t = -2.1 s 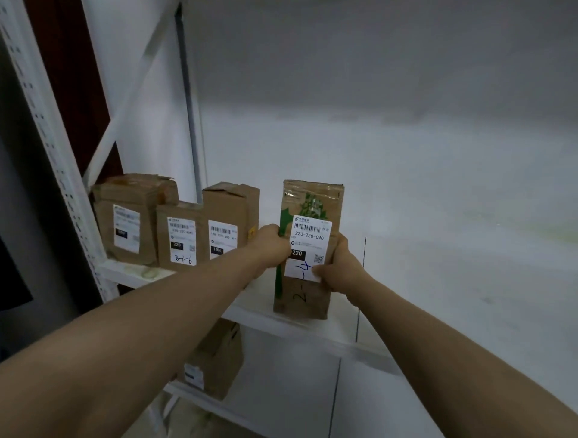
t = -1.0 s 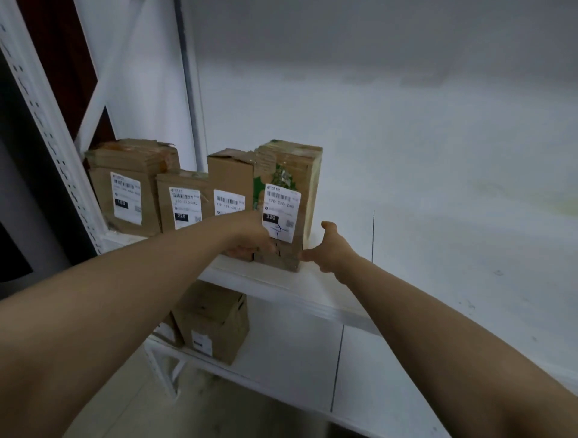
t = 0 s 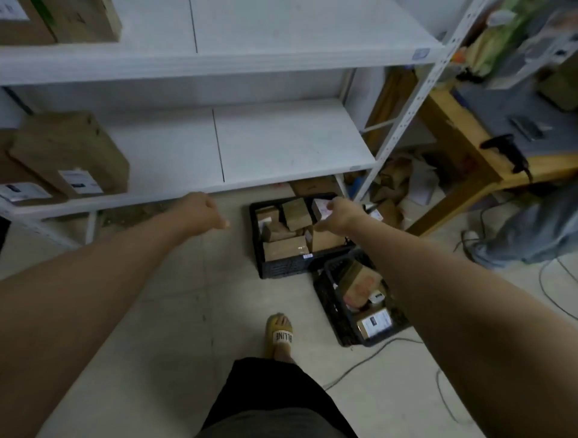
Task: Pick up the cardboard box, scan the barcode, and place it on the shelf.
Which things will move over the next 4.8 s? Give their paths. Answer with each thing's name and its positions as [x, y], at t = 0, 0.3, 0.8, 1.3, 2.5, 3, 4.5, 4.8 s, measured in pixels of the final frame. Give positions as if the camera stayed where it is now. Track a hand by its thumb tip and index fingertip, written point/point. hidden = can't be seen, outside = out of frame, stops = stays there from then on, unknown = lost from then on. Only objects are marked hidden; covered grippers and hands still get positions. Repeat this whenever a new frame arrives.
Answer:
cardboard box with red print: [359, 284] [359, 284] [359, 284] [359, 284] [359, 280] [390, 256] [496, 110] [499, 134]
left hand: [228, 225]/[216, 223] [252, 280]/[245, 275] [361, 304]/[355, 305] [409, 311]/[411, 312] [361, 261]/[353, 269] [374, 234]/[386, 251] [506, 97]/[415, 100] [523, 130]/[461, 123]
right hand: [312, 225]/[328, 212] [370, 281]/[378, 272] [466, 301]/[466, 292] [479, 293]/[475, 289] [373, 268]/[375, 272] [400, 225]/[397, 244] [537, 100]/[513, 87] [530, 120]/[510, 120]

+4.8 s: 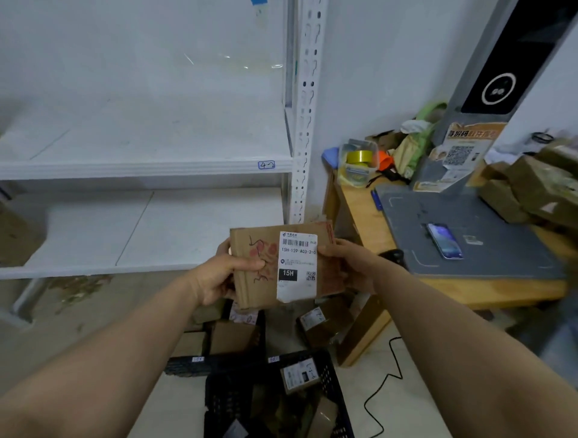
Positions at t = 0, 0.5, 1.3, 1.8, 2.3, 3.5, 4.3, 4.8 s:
cardboard box with red print: [286, 265] [303, 284] [282, 278] [276, 281] [281, 285] [247, 300] outside outside
black handheld barcode scanner: [394, 258] [391, 256] [360, 278] [362, 273] [362, 272] [392, 263] stops
left hand: [270, 270]/[254, 245] [303, 282]/[266, 267] [296, 280]/[248, 270] [284, 283]/[238, 273] [296, 284]/[241, 272] [233, 308]/[215, 291] outside outside
right hand: [315, 253]/[315, 247] [386, 269]/[397, 259] [355, 286]/[352, 281] [351, 277]/[351, 278] [352, 277]/[351, 272] [325, 262]/[335, 254] outside outside

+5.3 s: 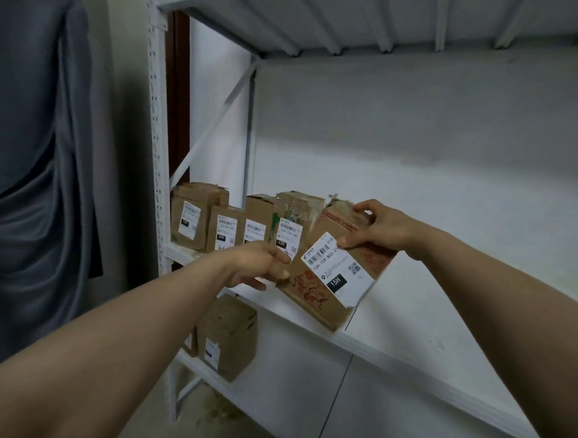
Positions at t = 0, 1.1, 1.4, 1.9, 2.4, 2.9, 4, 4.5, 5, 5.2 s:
cardboard box with red print: [337, 264] [348, 277] [336, 273] [334, 268] [330, 264] stops
left hand: [283, 276]/[288, 264] [307, 241]/[314, 232] [310, 248]/[315, 244] [319, 263]/[324, 258] [344, 315]/[347, 303] outside unknown
right hand: [338, 242]/[351, 209] [338, 257]/[355, 230] [332, 257]/[347, 229] [346, 263]/[362, 228] [375, 308]/[393, 276] outside unknown

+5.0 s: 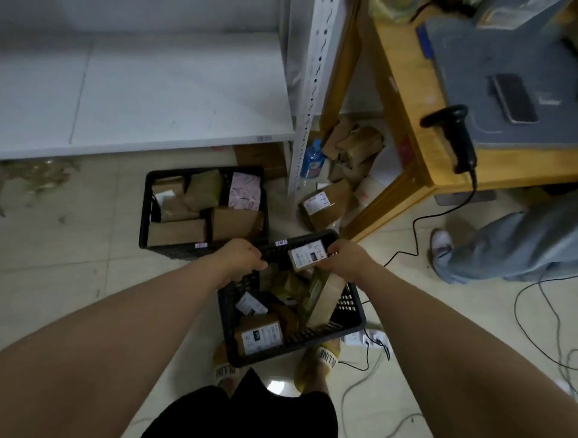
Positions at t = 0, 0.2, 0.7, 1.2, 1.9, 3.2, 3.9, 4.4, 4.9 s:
small cardboard box marked 4-3-7: [307, 256] [307, 256] [307, 256] [307, 264] [285, 187] [334, 114] [329, 156] [309, 157] [263, 149]
black handheld barcode scanner: [454, 134] [454, 134] [454, 134] [454, 134] [454, 134] hidden [443, 116] [410, 134] [409, 105]
left hand: [266, 265]/[258, 259] [284, 270]/[279, 269] [295, 252]/[291, 259] [299, 254]/[304, 257] [272, 165]/[272, 138] [382, 100]/[360, 102] [383, 141]/[351, 135] [367, 144]/[328, 142] [326, 146]/[297, 139]
right hand: [316, 263]/[328, 253] [335, 262]/[340, 260] [326, 252]/[330, 250] [309, 249]/[324, 242] [304, 155]/[307, 167] outside/[359, 58] [459, 122]/[471, 109] [434, 150]/[414, 142] [418, 107]/[403, 113]

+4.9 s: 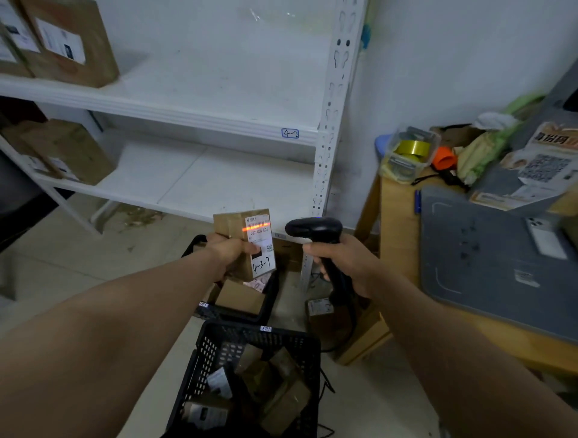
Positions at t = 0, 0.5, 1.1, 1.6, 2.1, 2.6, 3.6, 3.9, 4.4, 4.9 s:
small cardboard box marked 4-3-7: [246, 244] [240, 254] [292, 261] [317, 268] [299, 261] [177, 230] outside outside outside hidden
black handheld barcode scanner: [323, 246] [313, 254] [400, 269] [405, 265] hidden hidden hidden hidden hidden hidden
left hand: [261, 254]/[250, 245] [254, 262]/[242, 253] [305, 268]/[282, 255] [327, 275]/[303, 261] [305, 269]/[288, 255] [173, 240]/[183, 230] outside unknown
right hand: [304, 249]/[306, 249] [298, 254]/[302, 255] [392, 281]/[397, 277] [403, 282]/[414, 273] [380, 260]/[391, 251] [189, 213]/[207, 196] outside unknown

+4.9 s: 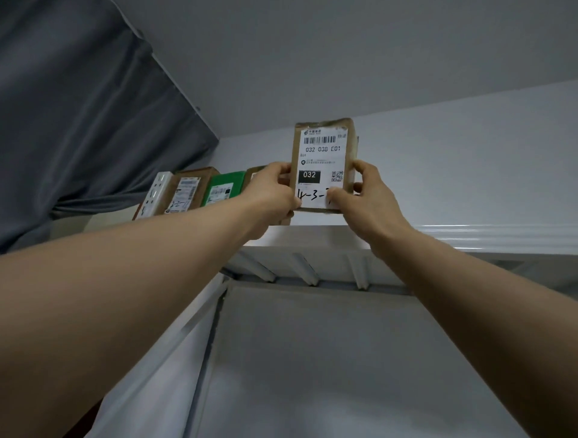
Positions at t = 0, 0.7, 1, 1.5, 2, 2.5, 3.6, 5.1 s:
small cardboard box marked 4-3-7: [323, 166] [303, 197] [301, 199] [306, 199] [306, 199] hidden hidden hidden
left hand: [298, 204]/[298, 171] [280, 220]/[272, 203] [277, 221]/[272, 206] [287, 225]/[287, 204] [361, 302]/[338, 251] outside unknown
right hand: [333, 192]/[353, 161] [309, 206]/[326, 197] [309, 207]/[325, 203] [319, 208]/[332, 200] [366, 296]/[377, 284] outside unknown

